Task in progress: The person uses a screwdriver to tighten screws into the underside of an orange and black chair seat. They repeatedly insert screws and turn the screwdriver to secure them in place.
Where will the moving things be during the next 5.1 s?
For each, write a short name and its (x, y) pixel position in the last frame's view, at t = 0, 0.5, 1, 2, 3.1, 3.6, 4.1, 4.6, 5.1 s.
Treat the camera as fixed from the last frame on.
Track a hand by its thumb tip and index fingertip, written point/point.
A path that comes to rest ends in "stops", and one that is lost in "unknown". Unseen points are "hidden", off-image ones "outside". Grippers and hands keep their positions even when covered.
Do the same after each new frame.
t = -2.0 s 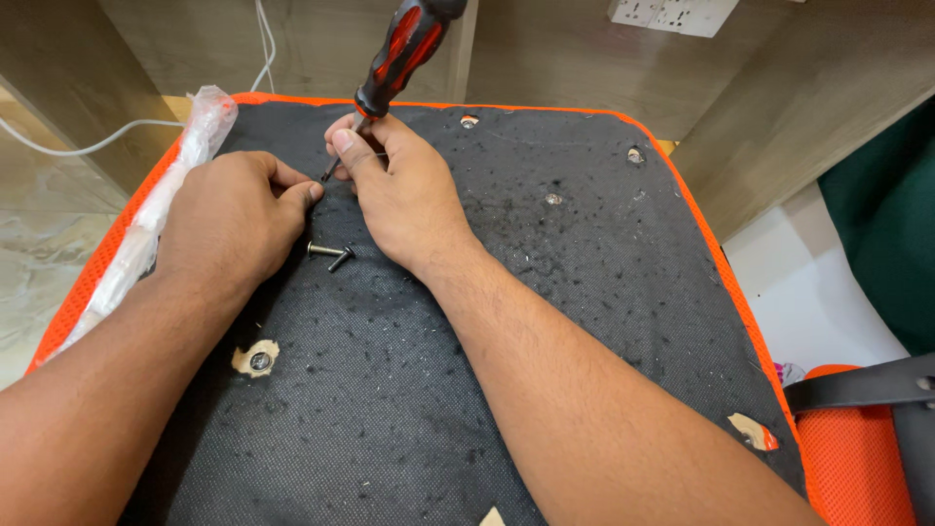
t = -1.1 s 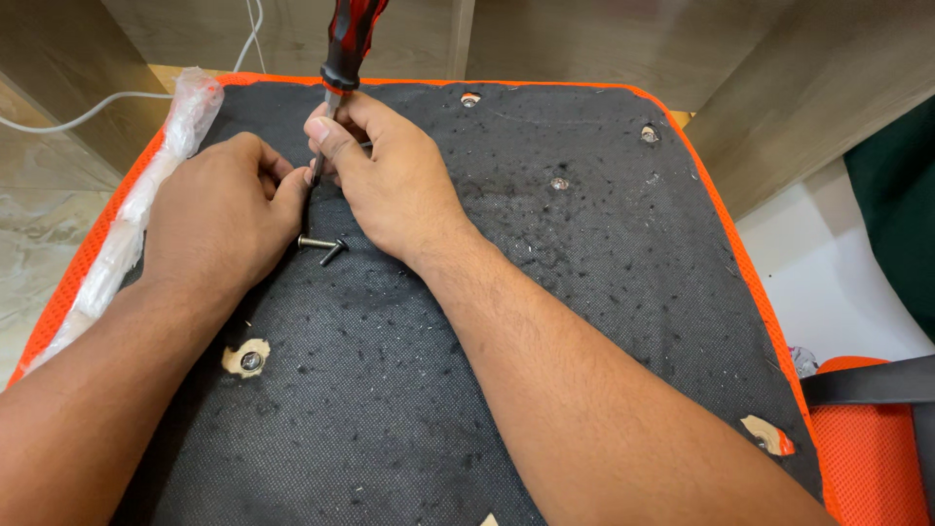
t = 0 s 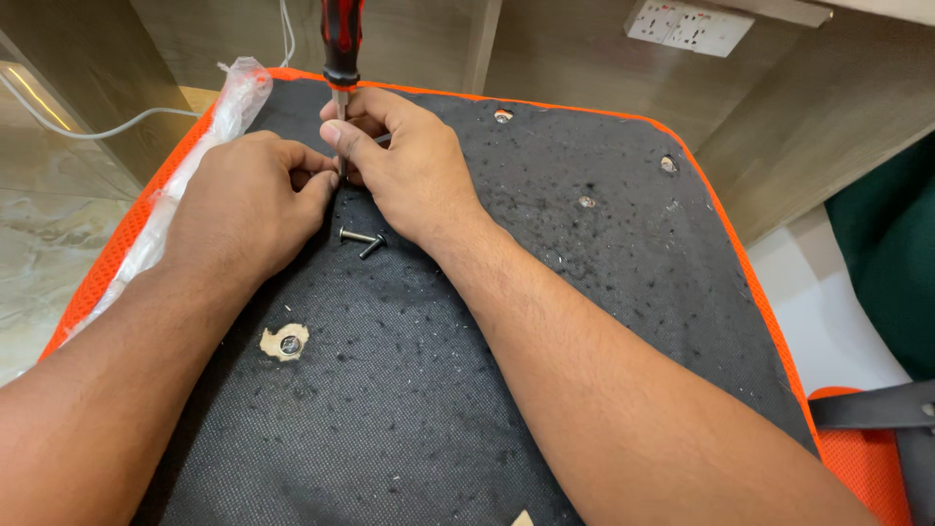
red and black screwdriver: (340, 61) (331, 58) (318, 65) (302, 56) (334, 51) (319, 52) (329, 54) (346, 62) (327, 54)
left hand: (333, 181)/(324, 174) (343, 179)/(322, 178) (343, 172)/(325, 159) (332, 149)/(319, 152) (343, 143)/(331, 145) (343, 141)/(325, 141) (344, 144)/(329, 146) (348, 150)/(334, 155) (346, 149)/(330, 157)
right hand: (332, 128)/(330, 118) (322, 127)/(324, 113) (323, 124)/(324, 110) (319, 126)/(327, 99) (336, 124)/(321, 106) (328, 125)/(317, 99) (335, 126)/(324, 111) stops

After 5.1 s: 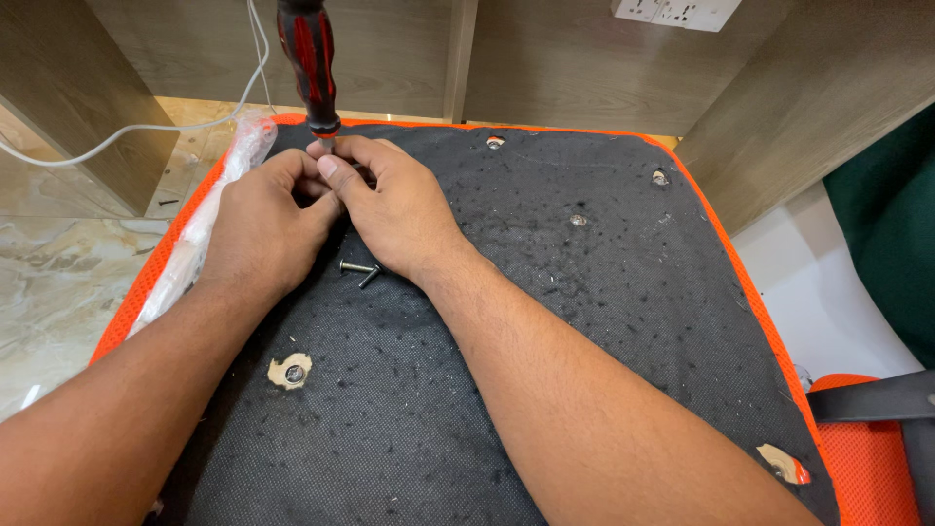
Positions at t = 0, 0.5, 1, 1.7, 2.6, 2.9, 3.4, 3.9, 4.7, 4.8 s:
red and black screwdriver: (318, 99) (334, 99) (345, 103) (335, 106) (611, 96) (663, 107) (639, 108) stops
left hand: (341, 185)/(328, 193) (346, 186)/(333, 191) (343, 192)/(332, 200) (338, 188)/(319, 202) (460, 226)/(455, 204) (572, 246)/(562, 216) (591, 219)/(570, 219) stops
right hand: (329, 165)/(320, 153) (330, 163)/(323, 148) (330, 167)/(324, 155) (319, 176)/(338, 155) (569, 162)/(561, 156) (605, 176)/(597, 169) (603, 180)/(593, 171) (601, 181)/(598, 152) (598, 176)/(609, 163) (598, 178)/(605, 174)

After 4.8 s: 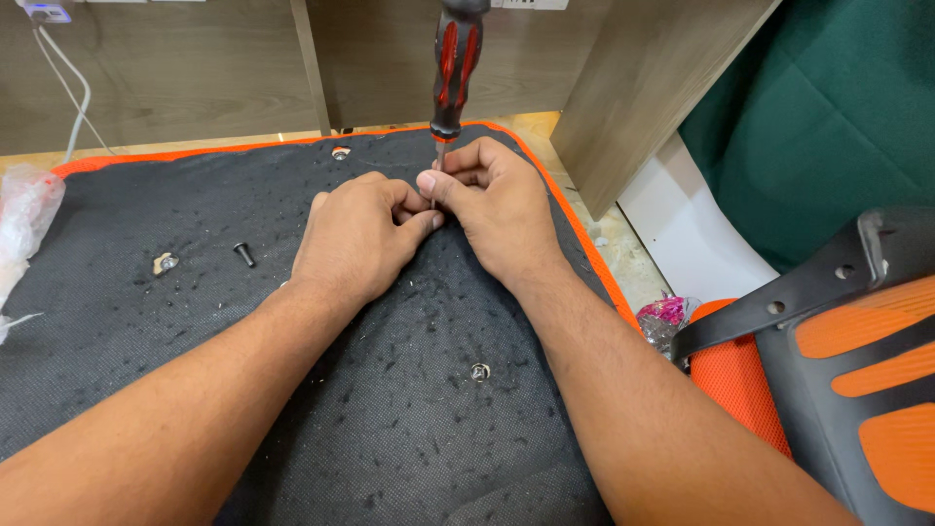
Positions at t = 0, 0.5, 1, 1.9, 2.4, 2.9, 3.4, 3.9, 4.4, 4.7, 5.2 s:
red and black screwdriver: (449, 105) (442, 104) (422, 103) (427, 102) (459, 102) (450, 104) (436, 113) (452, 105) (439, 110) (431, 114) (429, 113)
left hand: (438, 219)/(413, 221) (423, 226)/(417, 220) (416, 229)/(417, 215) (405, 232)/(411, 217) (407, 233)/(411, 214) (406, 233)/(412, 216) (413, 231)/(417, 211) (427, 221)/(408, 215) (421, 222)/(416, 214) stops
right hand: (428, 176)/(438, 170) (425, 180)/(421, 174) (428, 180)/(419, 174) (424, 179)/(411, 181) (436, 173)/(425, 171) (430, 173)/(426, 158) (418, 174)/(419, 157) (434, 166)/(426, 157) (432, 175)/(416, 160) (421, 182)/(422, 167) (421, 184)/(420, 168)

